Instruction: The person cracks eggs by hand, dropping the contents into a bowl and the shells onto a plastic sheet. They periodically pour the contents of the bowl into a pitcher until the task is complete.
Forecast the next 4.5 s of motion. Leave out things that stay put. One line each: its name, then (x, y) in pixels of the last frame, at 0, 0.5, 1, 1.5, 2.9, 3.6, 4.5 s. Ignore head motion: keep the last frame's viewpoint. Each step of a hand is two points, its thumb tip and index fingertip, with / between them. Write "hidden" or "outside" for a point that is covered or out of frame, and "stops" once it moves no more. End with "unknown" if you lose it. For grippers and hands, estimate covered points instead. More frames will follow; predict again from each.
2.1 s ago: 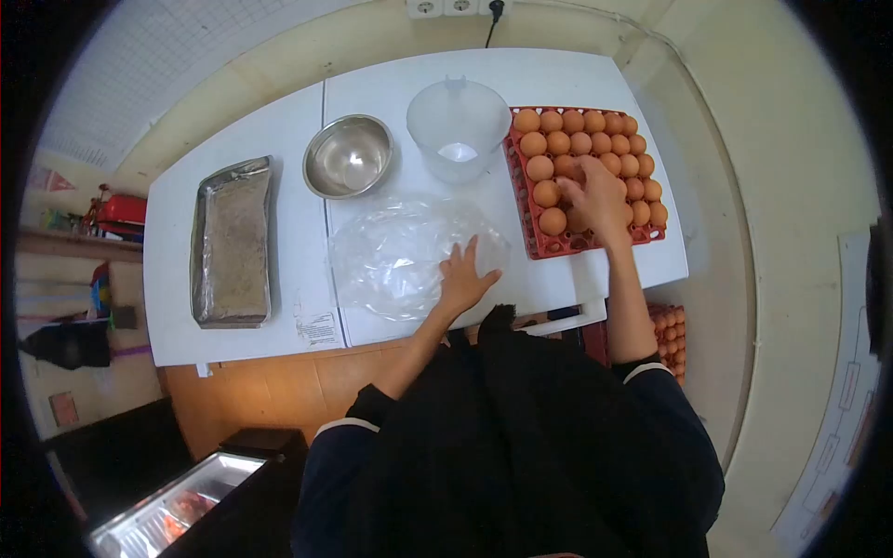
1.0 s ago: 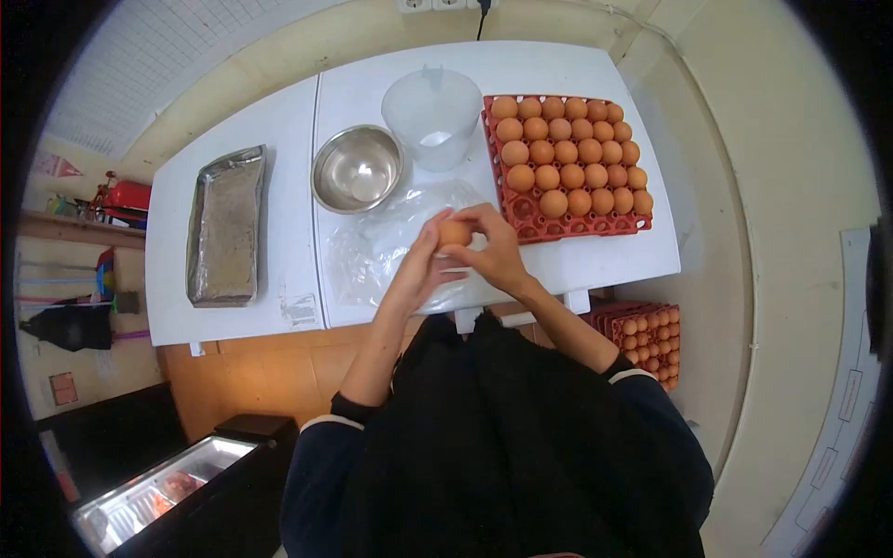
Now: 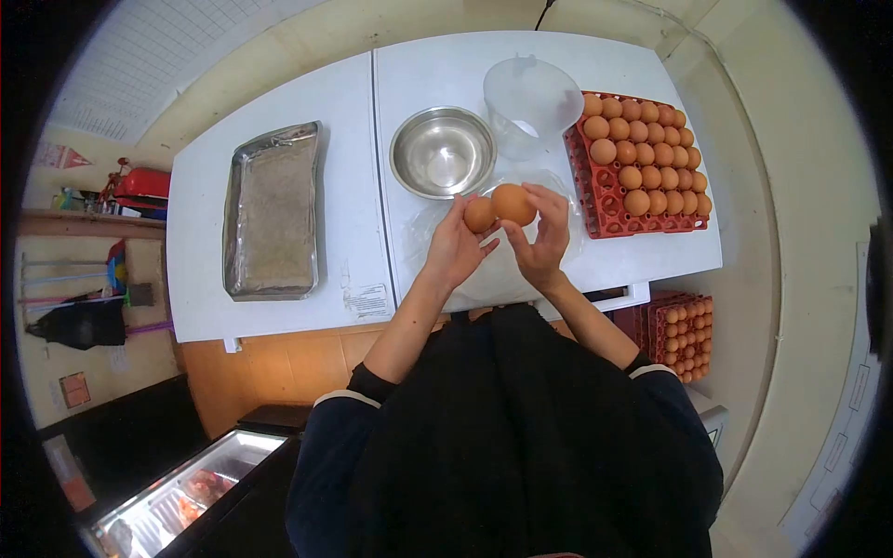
brown egg: (479, 215) (435, 164) (429, 139) (432, 143) hidden (472, 231) (472, 231)
brown egg: (512, 204) (446, 146) (456, 158) (456, 161) (493, 211) (442, 170) (420, 134)
brown egg: (603, 151) (603, 151) (603, 151) (603, 151) (600, 149) (459, 149) (451, 143)
left hand: (455, 194)/(482, 193) (407, 138)/(447, 141) (422, 137)/(420, 128) (437, 151)/(426, 133) (508, 218)/(502, 196) (421, 141)/(456, 145) (436, 154)/(415, 115)
right hand: (502, 221)/(531, 194) (446, 158)/(453, 135) (433, 137)/(446, 131) (441, 148)/(441, 134) (593, 158)/(595, 142) (450, 163)/(463, 135) (446, 152)/(442, 138)

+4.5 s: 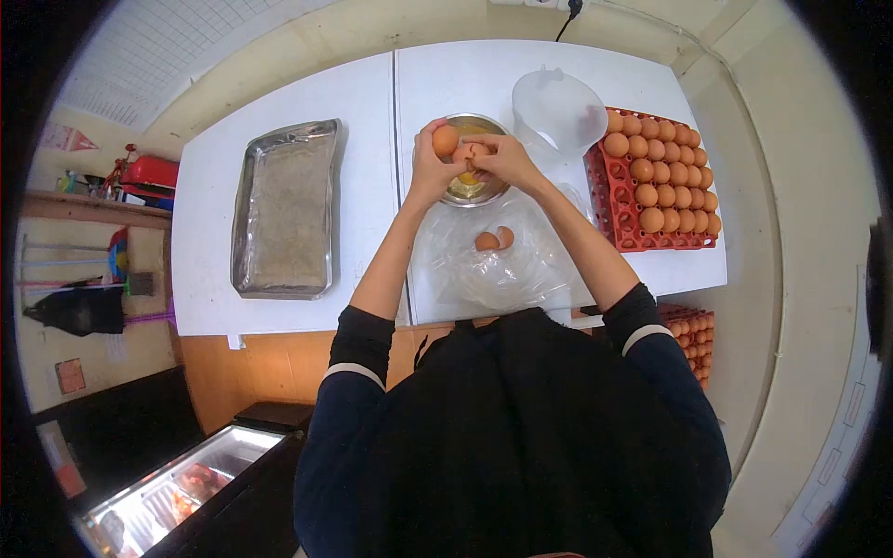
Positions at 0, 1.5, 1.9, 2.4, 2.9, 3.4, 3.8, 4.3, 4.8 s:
brown egg: (445, 139) (479, 172) (448, 160) (458, 143) (458, 145) (469, 148) (518, 229) hidden hidden
brown egg: (474, 151) (522, 238) stops
brown egg: (615, 144) (593, 127) (476, 151) (483, 167) (482, 166) (512, 196) (536, 221) (480, 178) (468, 172)
brown egg: (642, 169) (642, 169) (642, 169) (642, 169) (642, 169) (642, 169) (642, 169) (641, 168) (485, 153)
left hand: (460, 161)/(441, 120) (462, 161)/(483, 156) (445, 147)/(458, 140) (459, 146)/(445, 126) (456, 158)/(450, 134) (456, 165)/(465, 134) (540, 245)/(540, 203) (469, 158)/(484, 160) (447, 139)/(474, 142)
right hand: (471, 160)/(467, 145) (578, 144)/(605, 115) (484, 145)/(485, 135) (469, 141)/(473, 143) (467, 157)/(467, 141) (484, 157)/(483, 127) (532, 187)/(531, 190) (635, 165)/(642, 153) (484, 162)/(493, 137)

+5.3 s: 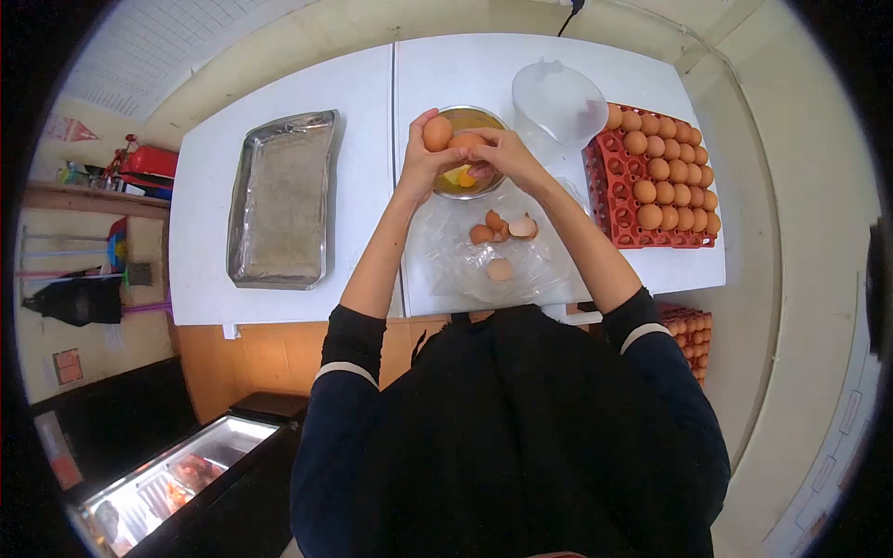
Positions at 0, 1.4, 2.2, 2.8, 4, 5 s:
brown egg: (438, 133) (495, 203) (443, 137) (439, 133) (495, 203) (432, 129)
brown egg: (469, 145) (517, 245) stops
brown egg: (645, 191) (642, 188) (478, 143) (469, 144) (547, 224) (547, 224)
brown egg: (649, 216) (649, 216) (649, 216) (649, 216) (648, 216) (467, 136)
left hand: (465, 149)/(439, 113) (507, 224)/(502, 187) (448, 134)/(453, 128) (467, 147)/(435, 116) (512, 216)/(500, 182) (461, 143)/(428, 113)
right hand: (465, 147)/(461, 139) (640, 196)/(643, 182) (486, 135)/(482, 126) (465, 139)/(458, 139) (649, 222)/(649, 205) (468, 136)/(462, 133)

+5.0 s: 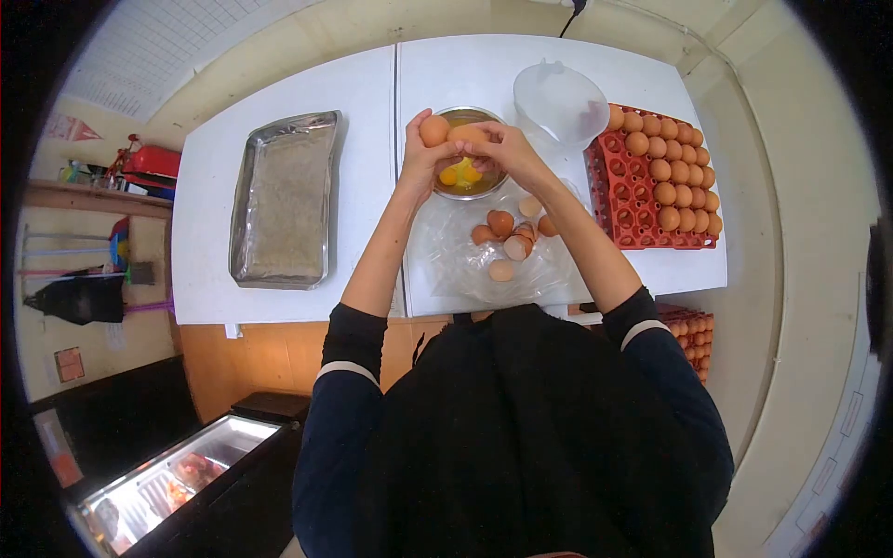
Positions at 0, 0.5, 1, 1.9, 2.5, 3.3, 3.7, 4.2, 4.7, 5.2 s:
brown egg: (434, 130) (433, 135) (425, 125) (488, 190) (461, 156) (430, 127) (479, 179) (478, 214) (484, 165) (443, 132)
brown egg: (666, 194) (666, 194) (666, 194) (669, 187) (487, 134) (458, 139) (499, 195) hidden hidden hidden
brown egg: (668, 219) (668, 219) (668, 219) (668, 219) (668, 219) (668, 219) (668, 219) (670, 216) (529, 144) (479, 151)
left hand: (462, 143)/(430, 113) (457, 148)/(428, 117) (446, 147)/(424, 107) (486, 179)/(489, 168) (448, 135)/(472, 137) (458, 149)/(435, 106) (488, 201)/(492, 157) (496, 226)/(482, 196) (450, 134)/(492, 141) (465, 142)/(440, 114)
right hand: (470, 136)/(464, 134) (462, 146)/(463, 129) (481, 150)/(461, 122) (661, 190)/(671, 179) (487, 145)/(495, 122) (481, 150)/(461, 128) (515, 207)/(499, 176) (670, 226)/(670, 208) (520, 161)/(540, 127) (483, 141)/(471, 140)

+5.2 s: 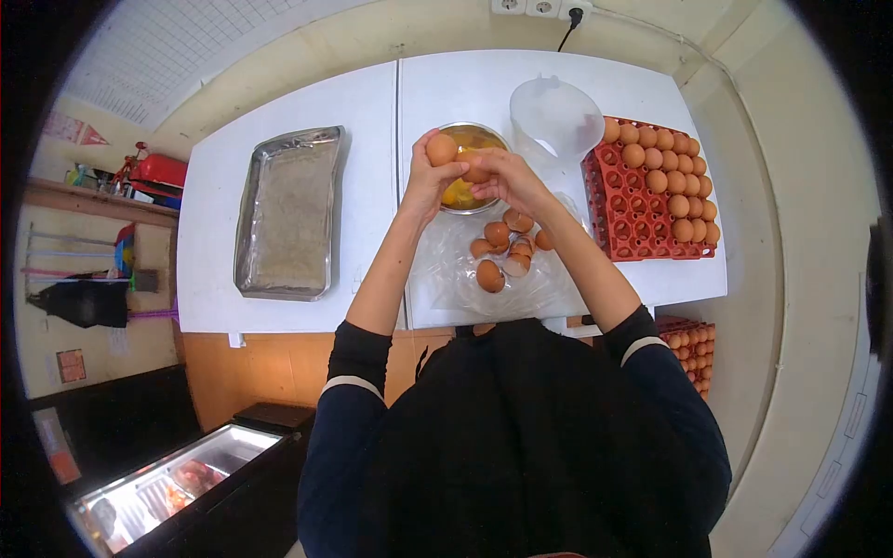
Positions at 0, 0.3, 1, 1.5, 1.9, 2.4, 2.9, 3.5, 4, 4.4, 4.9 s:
steel bowl: (465, 167) (465, 167) (465, 167) (465, 167) (465, 167) (464, 167) (458, 176) (565, 87) (590, 66) (577, 67) (531, 56)
brown egg: (441, 148) (451, 150) (459, 156) (467, 176) hidden hidden hidden hidden hidden hidden hidden
brown egg: (476, 166) (492, 173) hidden hidden (526, 240) (424, 207) (399, 225) (407, 233) (420, 237) (427, 237) (408, 246)
left hand: (462, 157)/(439, 130) (455, 154)/(446, 137) (460, 166)/(451, 143) (466, 190)/(462, 160) (523, 259)/(520, 226) (415, 187)/(411, 182) (397, 203)/(404, 194) (396, 215)/(412, 210) (410, 220)/(420, 215) (417, 221)/(426, 217) (398, 230)/(411, 219)
right hand: (480, 156)/(469, 156) (471, 150)/(468, 147) (463, 166)/(461, 148) (486, 196)/(482, 163) (520, 212)/(520, 213) (493, 173)/(509, 184) (501, 182)/(505, 196) (623, 97)/(628, 116) (639, 78)/(640, 66) (624, 95)/(633, 58) (581, 89)/(579, 93)

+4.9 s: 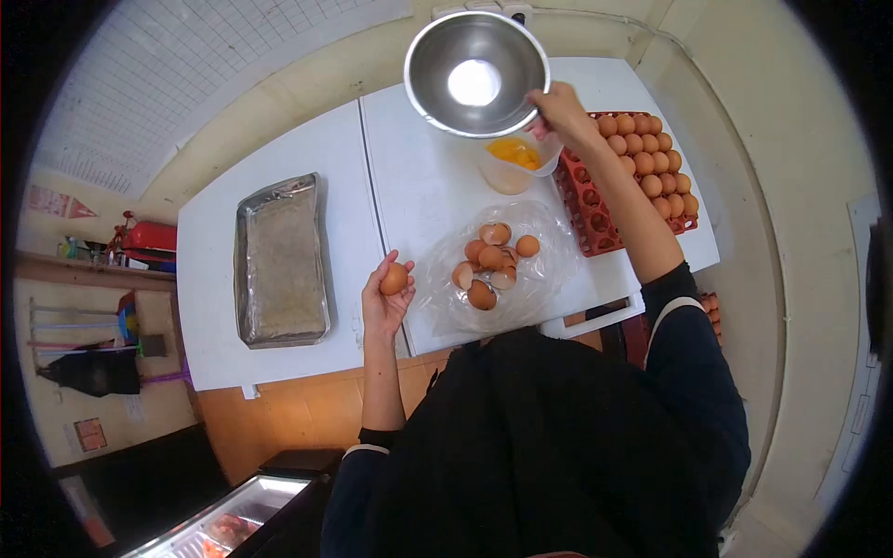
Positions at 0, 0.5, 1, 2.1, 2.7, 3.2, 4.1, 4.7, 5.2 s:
steel bowl: (476, 74) (419, 205) (434, 196) stops
brown egg: (393, 278) (385, 272) (397, 258) (416, 189) (431, 190) (427, 188) hidden hidden hidden
brown egg: (625, 167) (625, 167) (624, 166) (452, 197) (460, 205) (474, 219) (502, 246) (447, 221) (433, 206)
brown egg: (652, 186) (652, 186) (652, 186) (652, 186) (652, 186) (652, 186) (652, 186) (653, 177) (445, 192)
left hand: (383, 264)/(394, 252) (374, 257)/(382, 244) (390, 242)/(394, 236) (432, 195)/(412, 172) (435, 198)/(423, 183) (423, 200)/(418, 178) (508, 255)/(493, 229) (431, 212)/(443, 206) (403, 184)/(441, 177)
right hand: (529, 95)/(529, 100) (449, 217)/(452, 229) (630, 176)/(624, 157) (453, 177)/(446, 189) (439, 203)/(434, 181) (453, 201)/(435, 180) (517, 227)/(505, 230) (650, 176)/(664, 166) (450, 203)/(451, 174)

